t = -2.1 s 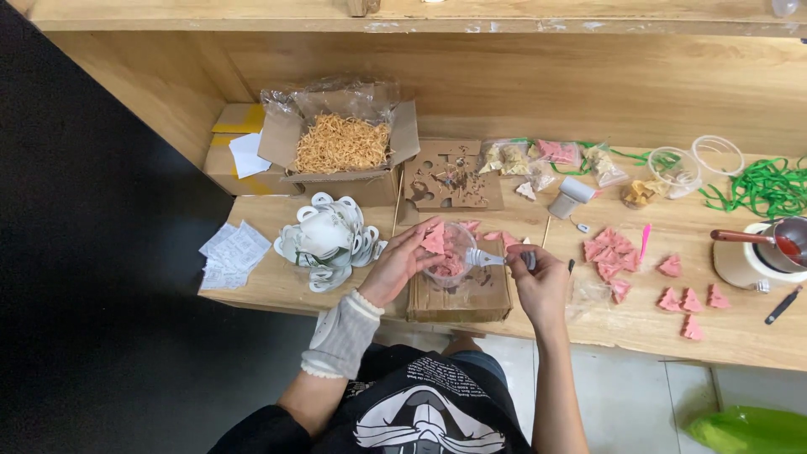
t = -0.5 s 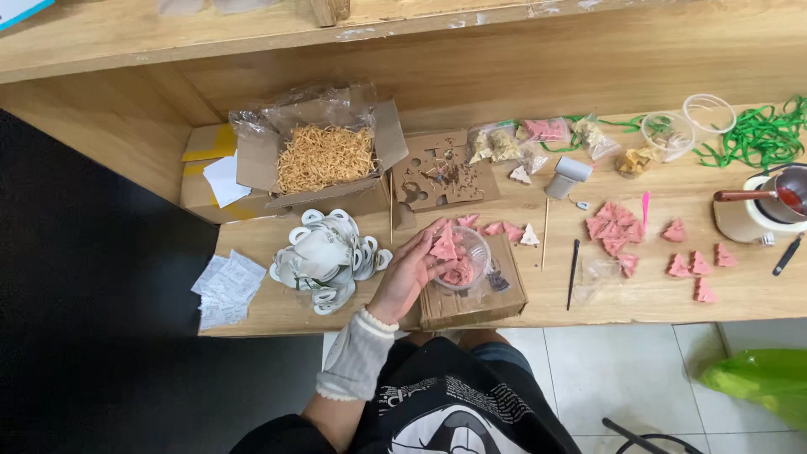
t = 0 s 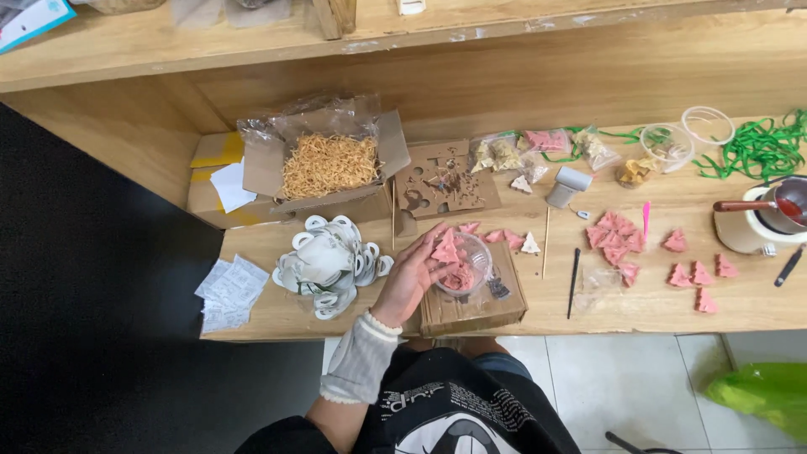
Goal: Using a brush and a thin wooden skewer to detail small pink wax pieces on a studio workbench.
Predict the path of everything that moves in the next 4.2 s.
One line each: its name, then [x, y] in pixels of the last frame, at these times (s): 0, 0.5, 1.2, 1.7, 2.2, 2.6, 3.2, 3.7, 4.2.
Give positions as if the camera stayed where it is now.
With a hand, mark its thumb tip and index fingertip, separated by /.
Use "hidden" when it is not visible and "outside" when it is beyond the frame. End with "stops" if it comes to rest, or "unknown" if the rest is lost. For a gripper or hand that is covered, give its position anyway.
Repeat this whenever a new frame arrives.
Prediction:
pink tree-shaped wax piece: [446, 248] [459, 252] [450, 258] [448, 262] [447, 266] hidden hidden hidden hidden
thin black brush: [572, 282] [572, 282] [578, 290] [576, 294] [554, 281] [513, 272] [510, 286] stops
left hand: [429, 242]/[449, 227] [441, 243]/[459, 229] [425, 248]/[448, 234] [417, 251]/[446, 237] [446, 277]/[449, 232] [444, 274]/[459, 230] [443, 274]/[455, 226] [447, 274]/[458, 225] [448, 270]/[456, 222]
right hand: [755, 344]/[715, 348] outside/[785, 331] [556, 307]/[568, 310] [576, 310]/[587, 305] [575, 309]/[572, 287] [535, 270]/[518, 265] [519, 287]/[504, 281] [514, 291]/[502, 286] [527, 284]/[512, 277]

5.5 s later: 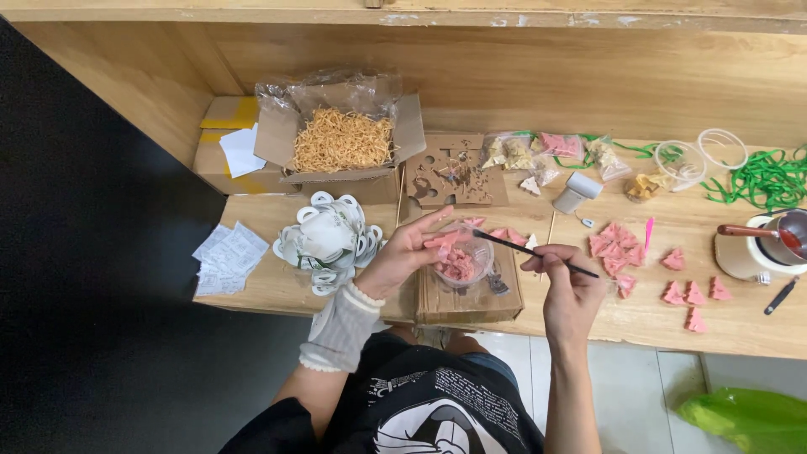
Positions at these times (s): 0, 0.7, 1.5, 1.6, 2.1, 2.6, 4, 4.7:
pink tree-shaped wax piece: [441, 241] [453, 234] [454, 229] [454, 230] [456, 236] [456, 239] [455, 262] [459, 264]
thin black brush: [535, 253] [529, 256] [528, 263] [523, 261] [530, 248] [528, 251] [512, 253] [526, 251]
left hand: [447, 252]/[453, 205] [447, 235]/[462, 209] [442, 225]/[465, 207] [443, 226]/[465, 208] [447, 229]/[467, 206] [449, 231]/[473, 215] [458, 251]/[477, 236] [465, 253]/[482, 238]
right hand: [548, 257]/[534, 253] [545, 262]/[530, 259] [542, 265]/[529, 262] [543, 262]/[531, 260] [550, 251]/[537, 248] [550, 250]/[534, 248] [534, 253]/[525, 248] [529, 250]/[519, 247]

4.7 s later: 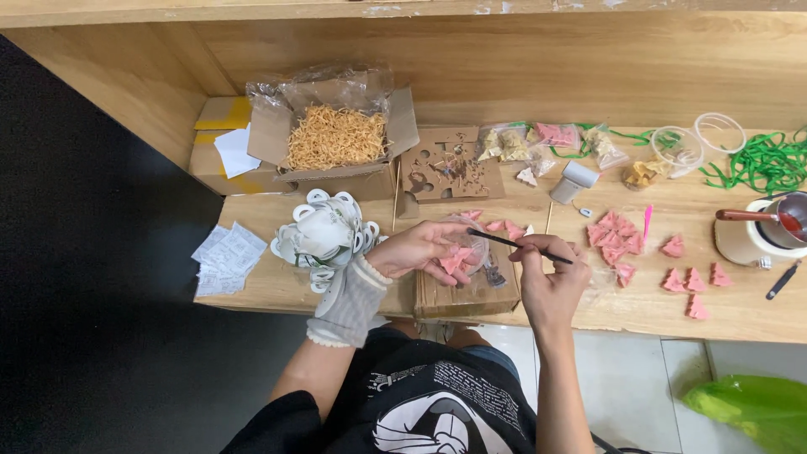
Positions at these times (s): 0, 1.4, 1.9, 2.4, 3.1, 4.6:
pink tree-shaped wax piece: [454, 260] [406, 216] [347, 198] [355, 200] [430, 209] [436, 222]
thin black brush: [520, 246] [594, 179] hidden hidden [523, 183] [481, 248]
left hand: [460, 249]/[477, 233] [399, 210]/[420, 190] [328, 195]/[340, 158] [335, 198]/[350, 162] [417, 199]/[437, 180] [445, 247]/[453, 203]
right hand: [523, 244]/[513, 242] [573, 170]/[545, 156] unknown

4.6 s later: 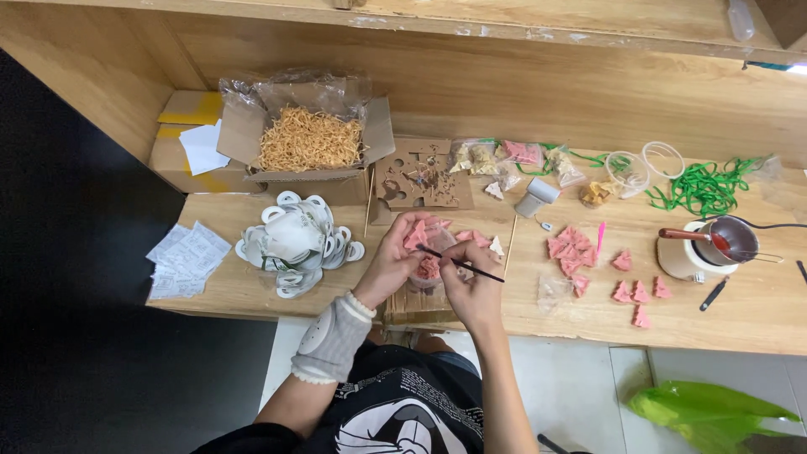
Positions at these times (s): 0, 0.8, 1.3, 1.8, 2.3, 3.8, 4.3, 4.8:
pink tree-shaped wax piece: [416, 236] [419, 240] [423, 251] [423, 246] [416, 243] [423, 241] [423, 237] [424, 245]
thin black brush: [460, 264] [489, 263] [479, 261] [477, 257] [483, 263] [473, 259] [476, 268] [463, 259]
right hand: [450, 261]/[451, 261] [472, 261]/[468, 262] [473, 258]/[471, 259] [470, 258]/[468, 255] [461, 255]/[461, 252] [461, 252]/[461, 248] [462, 263]/[458, 260] [454, 255]/[452, 251]

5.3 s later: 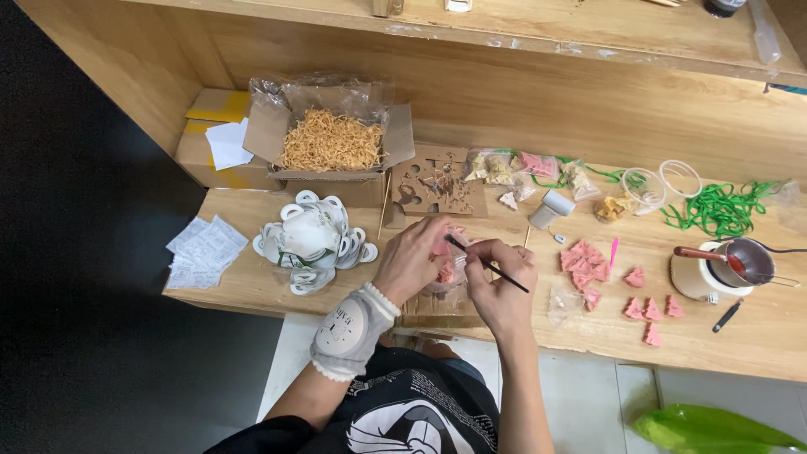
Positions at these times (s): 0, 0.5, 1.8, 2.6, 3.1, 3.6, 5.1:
pink tree-shaped wax piece: [441, 246] hidden [428, 233] [440, 230] [436, 234] [443, 232] [451, 232]
thin black brush: [487, 264] [470, 268] [487, 264] [474, 263] [464, 273] [481, 269] [484, 271]
left hand: [443, 257]/[448, 221] [444, 256]/[450, 219] [420, 223]/[443, 216] [423, 217]/[450, 217] [423, 216]/[450, 225] [423, 224]/[449, 205] [425, 224]/[450, 203]
right hand: [474, 261]/[472, 260] [457, 265]/[455, 264] [481, 260]/[477, 254] [465, 260]/[462, 257] [454, 270]/[452, 266] [471, 267]/[466, 260] [483, 269]/[477, 262]

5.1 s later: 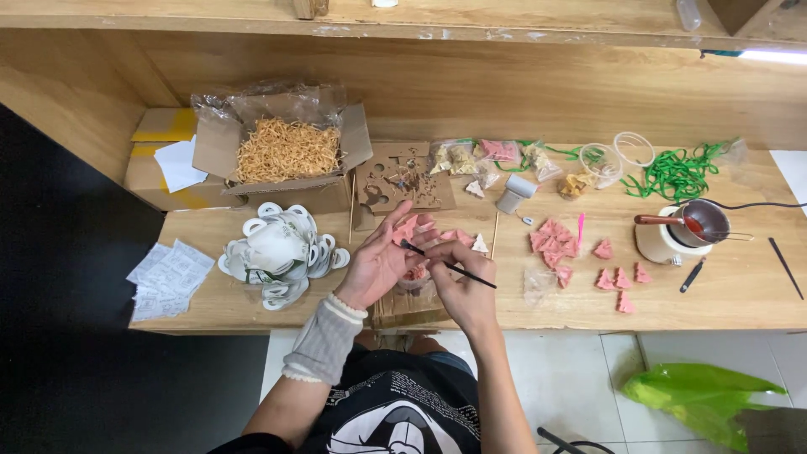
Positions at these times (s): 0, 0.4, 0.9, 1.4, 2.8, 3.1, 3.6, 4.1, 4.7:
pink tree-shaped wax piece: [405, 231] [430, 245] [559, 280] hidden [581, 308] stops
thin black brush: [448, 265] [463, 255] [592, 288] [591, 300] [550, 236] [475, 250] [523, 256] [482, 274] [482, 274]
pink tree-shaped wax piece: [464, 238] [464, 238] [464, 238] [464, 238] [512, 216] [436, 240] [397, 248] [396, 258] [381, 254]
left hand: [384, 225]/[408, 202] [398, 223]/[442, 220] [432, 254]/[439, 238] [429, 248]/[432, 239] [286, 351]/[301, 348] [342, 280]/[361, 265] [382, 244]/[403, 238] [380, 251]/[401, 248] [364, 249]/[382, 244]
right hand: [446, 263]/[440, 257] [432, 266]/[455, 235] [549, 286]/[576, 279] [564, 292]/[587, 284] [506, 231]/[538, 220] [437, 254]/[465, 233] [482, 271]/[500, 246] [496, 284]/[498, 258] [502, 271]/[513, 281]

